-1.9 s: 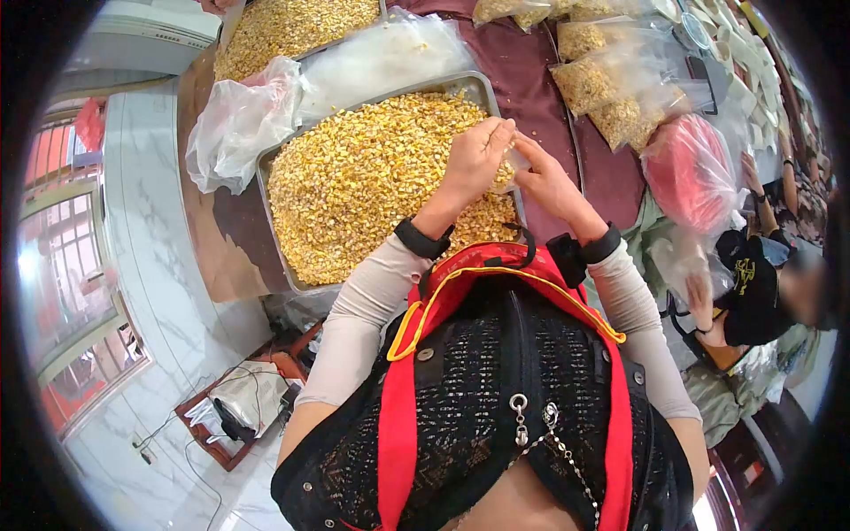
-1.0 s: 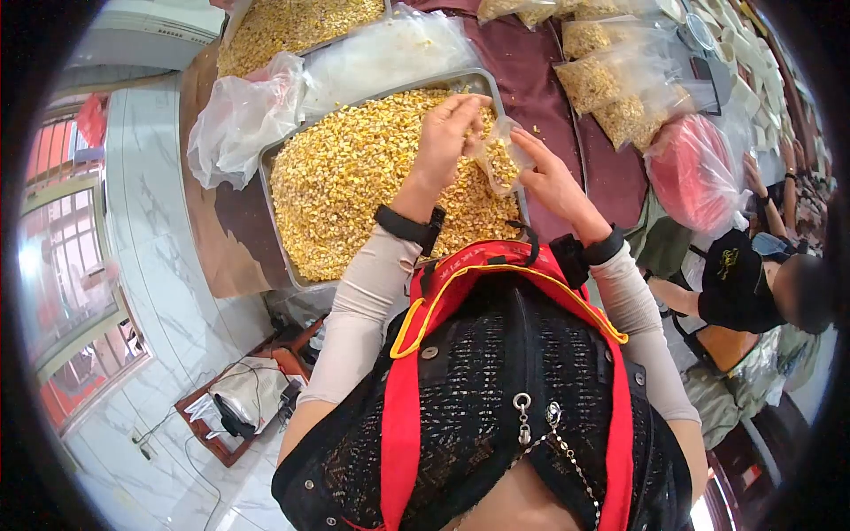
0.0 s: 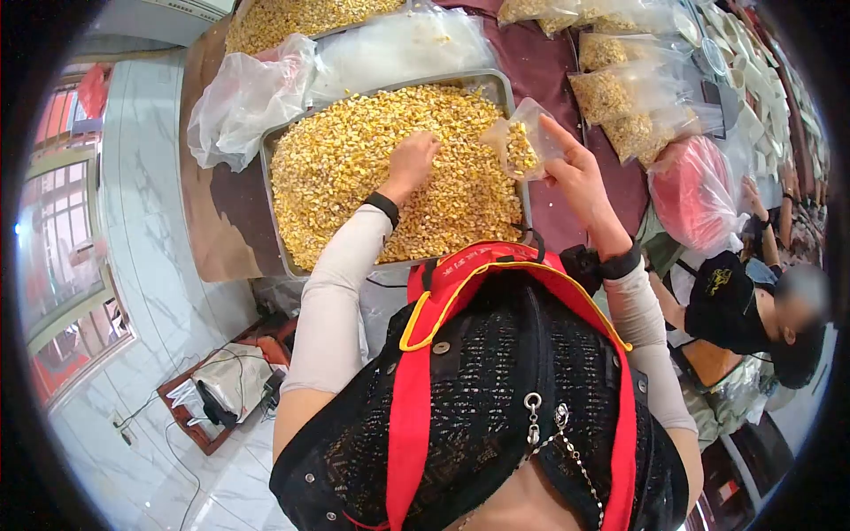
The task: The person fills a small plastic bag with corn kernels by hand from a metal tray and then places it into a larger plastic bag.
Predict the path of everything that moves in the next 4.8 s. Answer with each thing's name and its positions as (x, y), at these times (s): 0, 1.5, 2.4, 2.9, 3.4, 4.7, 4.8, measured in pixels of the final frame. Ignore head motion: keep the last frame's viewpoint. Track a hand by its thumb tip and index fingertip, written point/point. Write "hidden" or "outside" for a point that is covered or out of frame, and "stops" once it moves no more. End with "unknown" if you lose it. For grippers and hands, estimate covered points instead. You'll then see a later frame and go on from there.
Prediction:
small clear plastic bag of corn kernels: (519, 143) (505, 156) (512, 140) (495, 144) (491, 149) (502, 170) (504, 167)
left hand: (437, 149)/(436, 146) (450, 85)/(470, 90) (456, 187)/(462, 179) (397, 129)/(411, 132) (385, 128)/(402, 127) (489, 90)/(498, 113) (495, 95)/(504, 119)
right hand: (547, 166)/(540, 121) (529, 168)/(522, 128) (539, 156)/(536, 114) (522, 160)/(514, 118) (522, 165)/(514, 126) stops

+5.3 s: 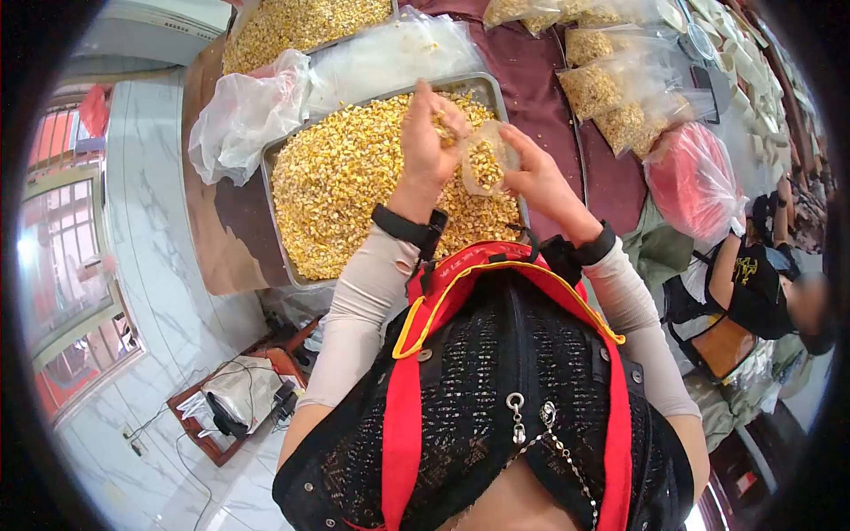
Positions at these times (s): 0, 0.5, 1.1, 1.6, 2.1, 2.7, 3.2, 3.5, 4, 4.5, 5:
small clear plastic bag of corn kernels: (485, 159) (509, 141) (500, 148) (484, 157) (498, 164) (502, 164) (500, 159) (511, 154) (528, 150) (518, 162) (519, 161)
left hand: (420, 86)/(435, 112) (452, 153)/(443, 146) (433, 166)/(431, 162) (381, 138)/(393, 130) (442, 93)/(461, 111) (449, 87)/(469, 114) (435, 140)/(435, 135) (453, 159)/(453, 146) (522, 159)/(537, 143) (491, 171)/(493, 169) (491, 177)/(496, 175)
right hand: (509, 171)/(503, 127) (532, 153)/(537, 109) (521, 158)/(523, 116) (509, 172)/(505, 125) (517, 174)/(514, 131) (521, 178)/(516, 133) (525, 179)/(520, 135) (530, 179)/(532, 137) (539, 175)/(536, 139) (546, 145)/(556, 124) (555, 131)/(567, 116)

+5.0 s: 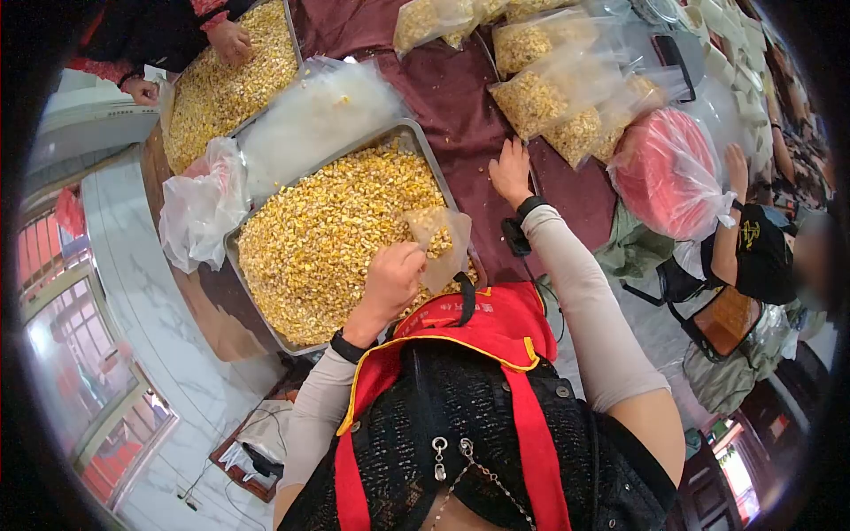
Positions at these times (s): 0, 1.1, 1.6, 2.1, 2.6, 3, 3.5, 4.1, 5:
small clear plastic bag of corn kernels: (440, 242) (437, 245) (430, 258) (414, 275) (404, 265) (407, 259) (393, 262) (389, 263) (363, 288)
left hand: (412, 269)/(416, 267) (418, 272)/(419, 268) (408, 275)/(410, 270) (405, 291)/(407, 288) (343, 279)/(335, 259) (391, 256)/(385, 235) (377, 258)/(376, 252) (304, 268)/(310, 261) (294, 272)/(321, 285)
right hand: (496, 161)/(509, 138) (458, 183)/(453, 176) (427, 216)/(422, 210) (437, 294)/(431, 245) (436, 275)/(415, 237) (437, 270)/(419, 225) (422, 274)/(403, 229) (413, 270)/(389, 231) (374, 302)/(350, 258)

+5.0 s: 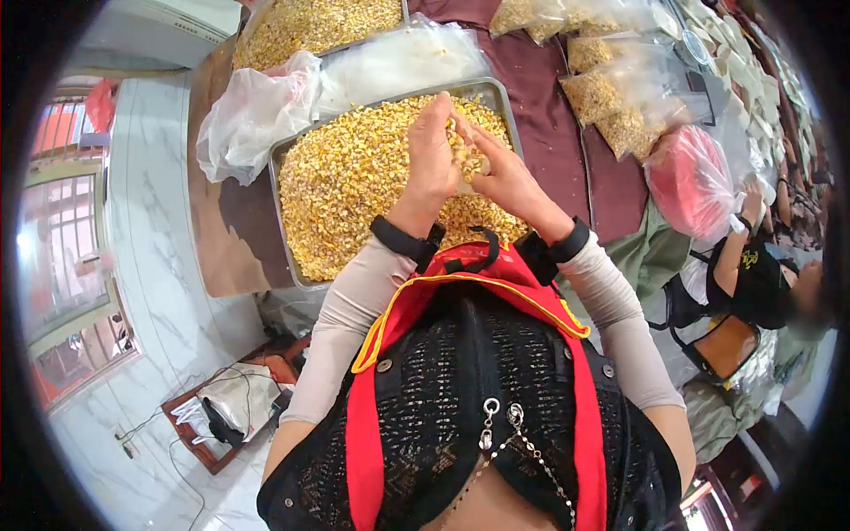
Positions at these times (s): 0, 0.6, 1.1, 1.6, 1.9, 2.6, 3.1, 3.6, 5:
small clear plastic bag of corn kernels: (469, 159) (488, 150) (494, 150) (489, 158) (499, 162) (508, 158) (508, 151) (504, 153) (500, 165)
left hand: (438, 96)/(453, 122) (395, 127)/(401, 136) (440, 172)/(434, 168) (398, 131)/(411, 130) (454, 97)/(465, 119) (431, 94)/(437, 115) (472, 189)/(474, 183) (441, 173)/(440, 170) (502, 124)/(501, 128)
right hand: (475, 176)/(467, 127) (505, 171)/(506, 121) (514, 168)/(515, 126) (508, 174)/(507, 127) (510, 180)/(512, 130) (525, 173)/(530, 128) (530, 165)/(535, 123) (526, 165)/(528, 122) (507, 177)/(503, 128)

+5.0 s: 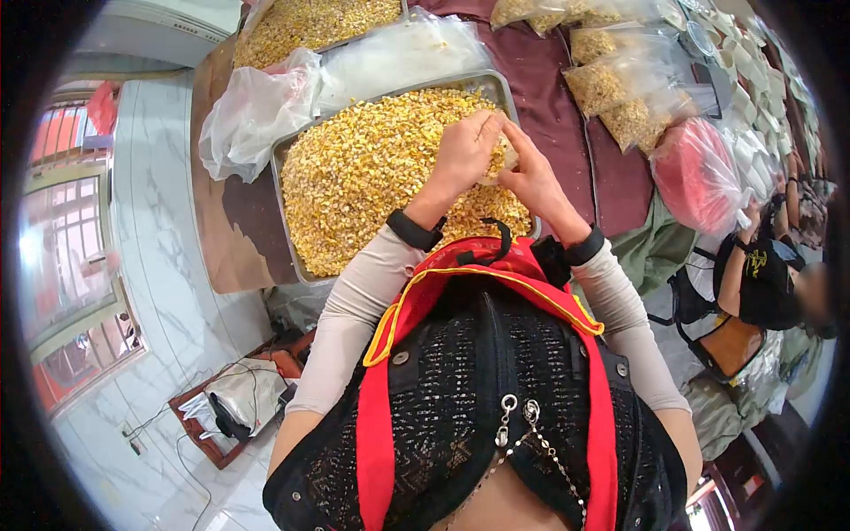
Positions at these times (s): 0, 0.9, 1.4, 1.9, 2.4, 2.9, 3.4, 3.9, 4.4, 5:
small clear plastic bag of corn kernels: (499, 159) (494, 154) (492, 159) (498, 165) (500, 168) (494, 155) (509, 136) (503, 133) (490, 147) (488, 157)
left hand: (501, 118)/(499, 122) (454, 178)/(452, 175) (438, 154)/(438, 154) (414, 115)/(433, 126) (473, 100)/(490, 126) (449, 89)/(464, 118) (438, 128)/(436, 128) (452, 181)/(456, 174) (399, 138)/(416, 137) (452, 119)/(458, 132)
right hand: (507, 172)/(502, 121) (518, 166)/(514, 120) (516, 169)/(503, 129) (525, 180)/(507, 142) (513, 179)/(502, 126) (513, 179)/(508, 126) (529, 153)/(534, 110) (522, 147)/(528, 107) (509, 164)/(511, 121) (502, 177)/(503, 130)

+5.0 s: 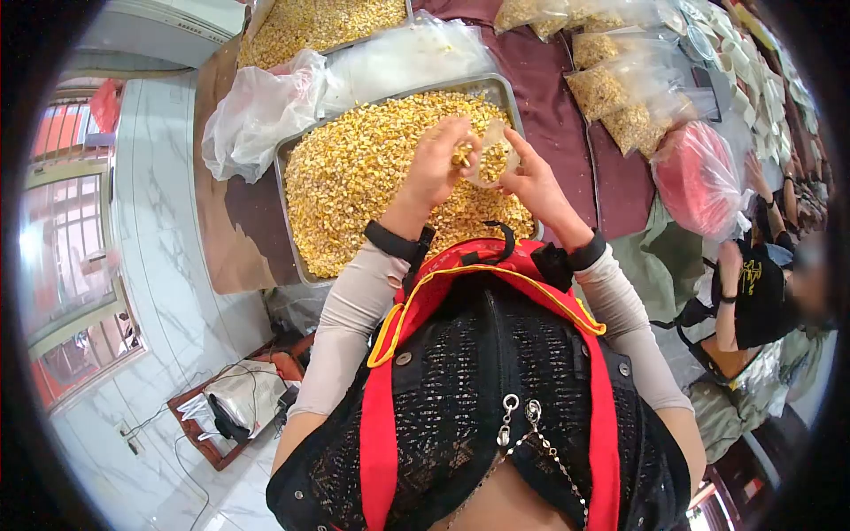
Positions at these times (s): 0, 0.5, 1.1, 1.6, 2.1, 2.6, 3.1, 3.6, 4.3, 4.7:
small clear plastic bag of corn kernels: (493, 158) (494, 157) (503, 155) (500, 155) (500, 159) (509, 162) (509, 158) (507, 147) (496, 148) (480, 151)
left hand: (458, 120)/(465, 133) (478, 110)/(489, 119) (451, 175)/(448, 172) (452, 158)/(451, 160) (414, 116)/(430, 120) (497, 106)/(512, 123) (491, 95)/(497, 120) (432, 153)/(431, 156) (410, 137)/(418, 138) (391, 133)/(401, 131)
right hand: (507, 178)/(508, 132) (509, 179)/(511, 131) (519, 174)/(523, 127) (518, 176)/(519, 131) (517, 180)/(520, 134) (518, 180)/(522, 133) (519, 176)/(520, 128) (525, 159)/(531, 116) (514, 160)/(520, 118) (495, 170)/(496, 125)

